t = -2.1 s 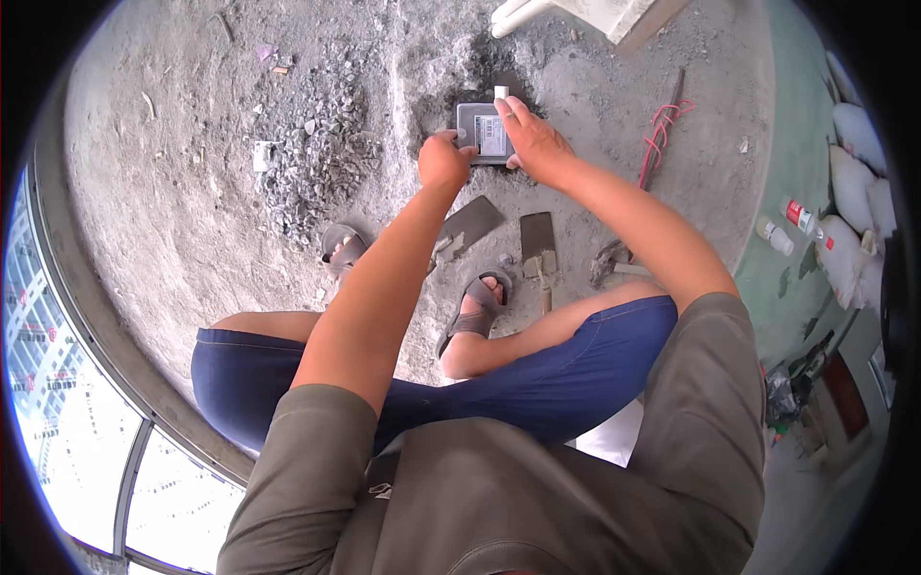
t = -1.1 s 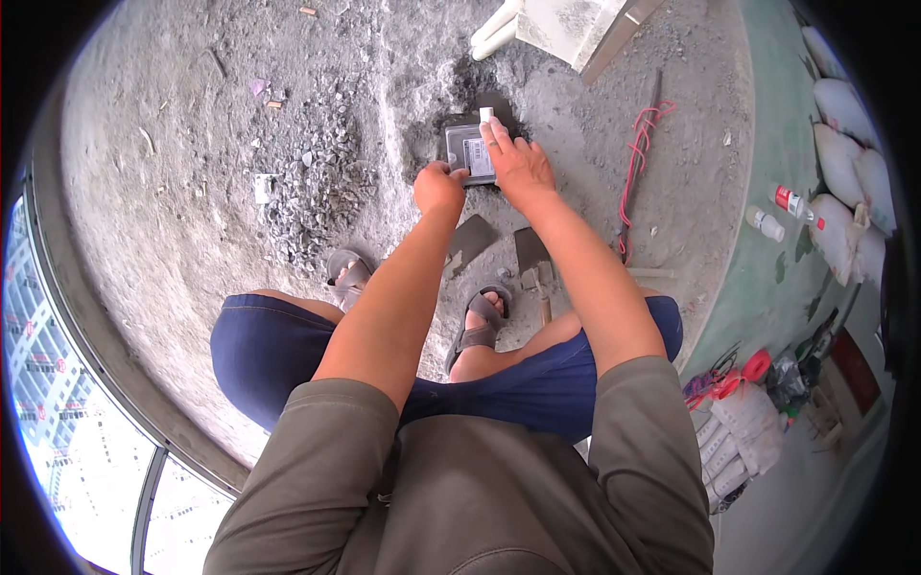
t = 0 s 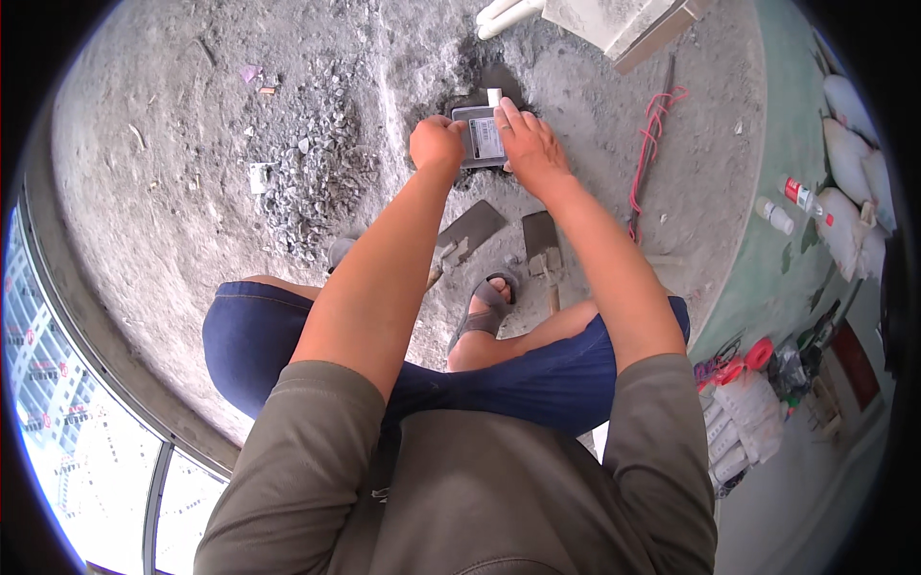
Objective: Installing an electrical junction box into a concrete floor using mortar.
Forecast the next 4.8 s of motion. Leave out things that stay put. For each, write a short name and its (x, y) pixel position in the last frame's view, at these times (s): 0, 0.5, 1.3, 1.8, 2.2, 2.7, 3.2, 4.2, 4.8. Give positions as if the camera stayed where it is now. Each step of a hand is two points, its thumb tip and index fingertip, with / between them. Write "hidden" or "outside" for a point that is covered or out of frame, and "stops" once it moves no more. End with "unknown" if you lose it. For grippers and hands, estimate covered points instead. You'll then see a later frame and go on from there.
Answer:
left hand: (462, 126)/(454, 131) (463, 132)/(452, 132) (466, 141)/(454, 143) (467, 139)/(453, 144) (469, 142)/(457, 145) (472, 146)/(461, 151) (471, 148)/(459, 152) (458, 133)/(451, 97) (463, 162)/(471, 103)
right hand: (515, 139)/(501, 110) (511, 156)/(502, 109) (512, 153)/(501, 107) (512, 154)/(501, 108) (513, 159)/(503, 110) (514, 164)/(504, 113) (515, 162)/(503, 113) (517, 161)/(527, 111) (510, 157)/(505, 104)

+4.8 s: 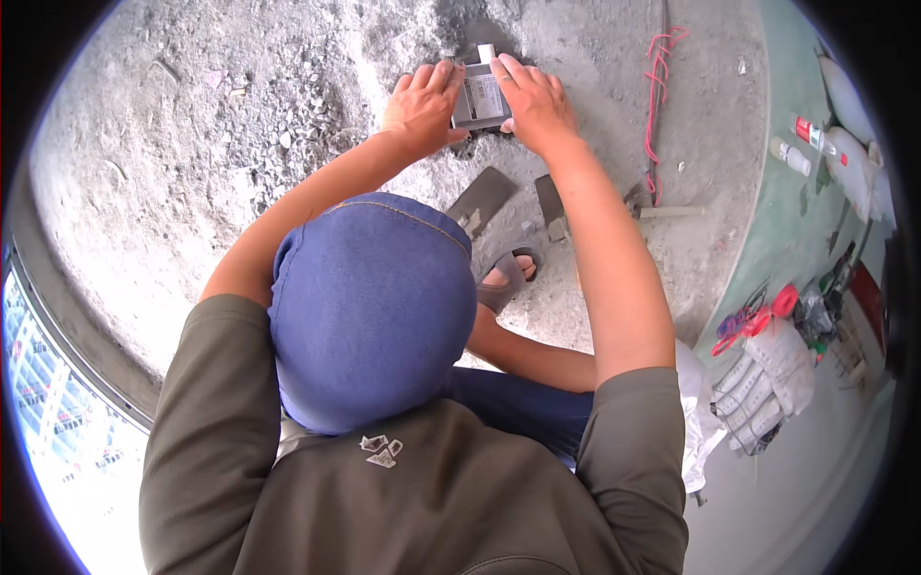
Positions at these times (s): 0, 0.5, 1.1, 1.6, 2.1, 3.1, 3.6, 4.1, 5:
left hand: (461, 130)/(459, 65) (461, 127)/(458, 62) (441, 90)/(463, 55) (408, 89)/(443, 31) (404, 86)/(401, 43) (454, 129)/(471, 67) (461, 131)/(469, 62) (456, 131)/(449, 65) (439, 135)/(425, 70)
right hand: (511, 118)/(497, 62) (510, 117)/(496, 60) (520, 152)/(539, 109) (474, 62)/(438, 23) (560, 65)/(558, 55) (542, 198)/(552, 185) (484, 133)/(522, 98) (466, 128)/(519, 98) (571, 227)/(589, 219)

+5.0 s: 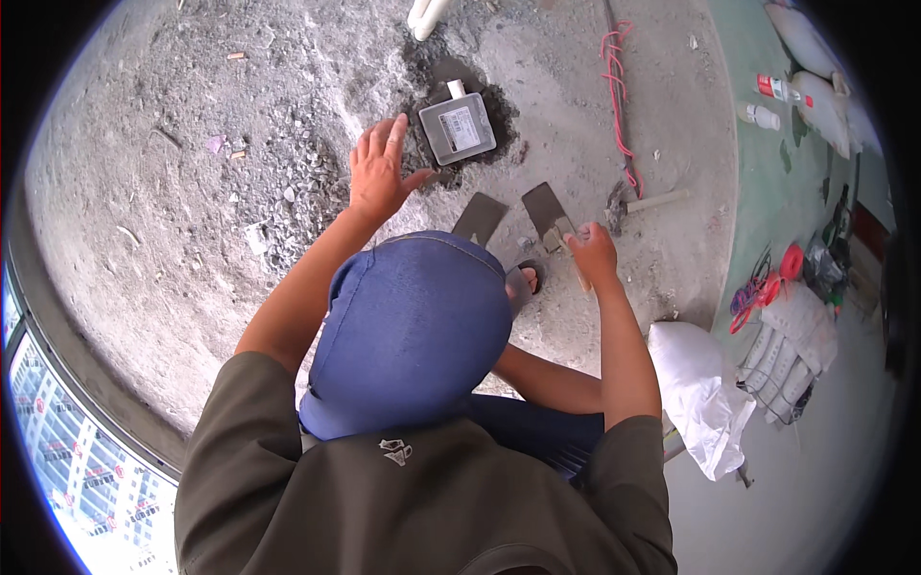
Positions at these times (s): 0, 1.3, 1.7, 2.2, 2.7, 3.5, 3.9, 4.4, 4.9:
wooden-handled trowel: (557, 230) (521, 40) (487, 43) (480, 46) (490, 43) (509, 66) (509, 68) (522, 68) (527, 117)
left hand: (426, 171)/(403, 114) (167, 502)/(138, 455) (257, 529)/(226, 516) (267, 538)/(238, 524) (262, 533)/(230, 520) unknown
right hand: (565, 235)/(581, 225) (565, 65)/(568, 49) (541, 60)/(539, 43) (534, 56)/(531, 40) (537, 56)/(537, 42) (546, 84)/(557, 73) (546, 83)/(559, 73) (558, 87)/(570, 77) (538, 150)/(559, 148)

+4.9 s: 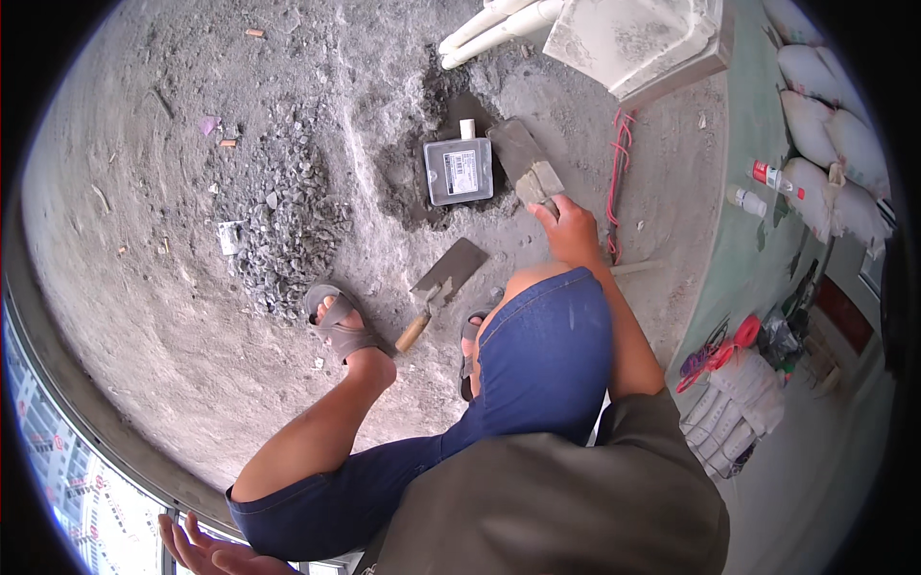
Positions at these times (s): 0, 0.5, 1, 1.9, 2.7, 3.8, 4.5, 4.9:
wooden-handled trowel: (532, 175) (524, 194) (522, 215) (566, 277) (528, 405) (534, 498) (547, 456) (556, 454)
left hand: (204, 557)/(166, 521) (172, 533)/(131, 485) (176, 498)/(115, 413) (521, 315)/(543, 231) (541, 215)/(564, 181) outside outside outside
right hand: (532, 207)/(552, 207) (519, 228)/(532, 235) (517, 253)/(530, 255) (560, 315)/(570, 308) (517, 410)/(506, 412) (524, 507)/(515, 506) (539, 460)/(533, 458) (549, 460)/(544, 452)

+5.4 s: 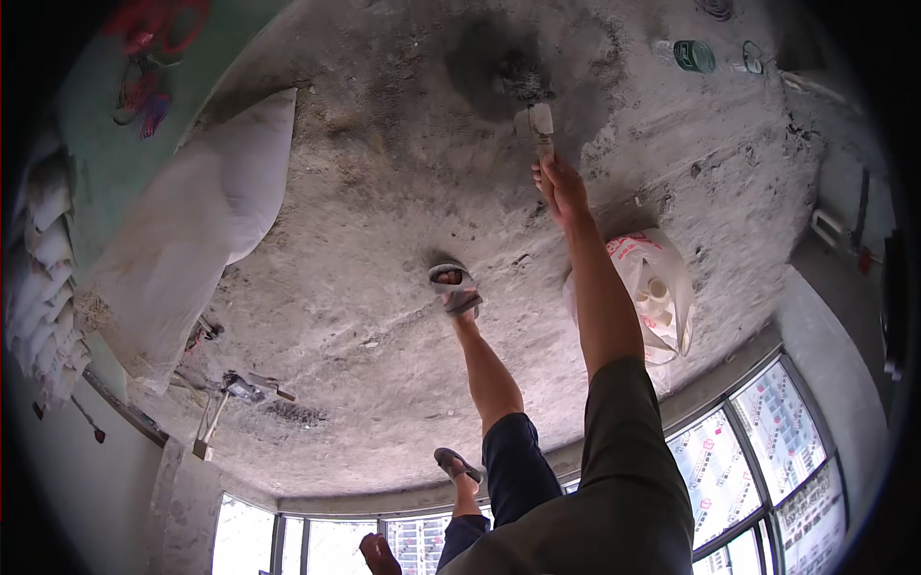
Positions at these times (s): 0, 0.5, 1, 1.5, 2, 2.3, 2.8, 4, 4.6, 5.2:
wooden-handled trowel: (535, 118) (531, 146) (307, 352) (247, 394) (227, 366) (224, 367) (224, 378) (234, 365) (228, 373) (258, 401)
left hand: (380, 541)/(372, 532) (403, 524)/(404, 519) (401, 492)/(395, 485) (322, 437)/(320, 432) (304, 438)/(307, 426) stops
right hand: (547, 155)/(536, 154) (561, 203)/(549, 190) (352, 391)/(356, 367) (260, 406)/(265, 396) (234, 368)/(236, 358) (234, 366)/(230, 359) (239, 377)/(231, 374) (237, 365)/(241, 359) (232, 371)/(237, 367) (251, 396)/(261, 398)

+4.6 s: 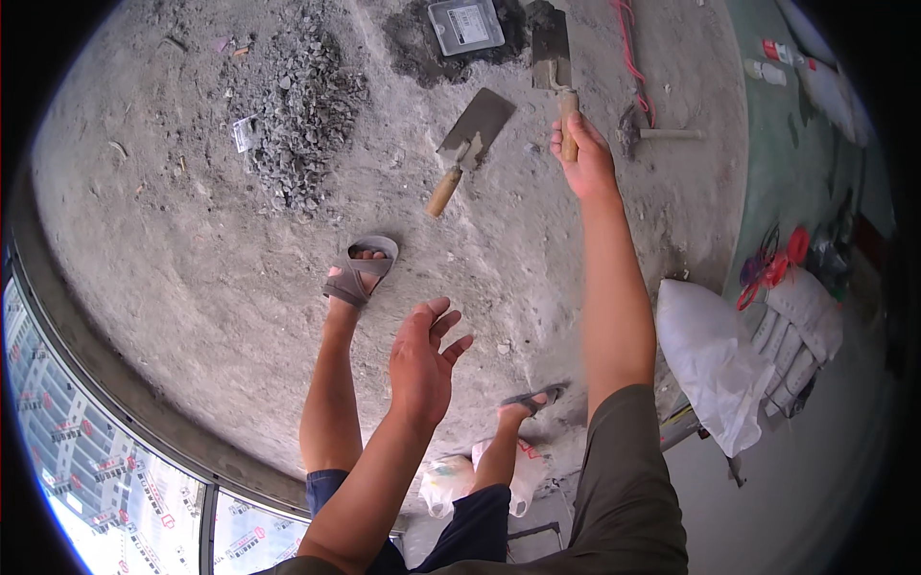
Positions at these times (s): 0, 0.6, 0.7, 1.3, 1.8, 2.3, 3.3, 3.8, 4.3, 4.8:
wooden-handled trowel: (553, 66) (437, 80) (438, 77) (440, 85) (444, 86) (429, 62) (556, 59) (559, 51) (551, 61) (572, 135)
right hand: (575, 114)/(560, 112) (481, 91)/(448, 102) (485, 88)/(454, 97) (493, 95)/(462, 109) (491, 98)/(464, 114) (471, 68)/(442, 81) (564, 96)/(560, 110) (559, 71)/(567, 80) (552, 79)/(561, 91) (589, 188)/(570, 188)

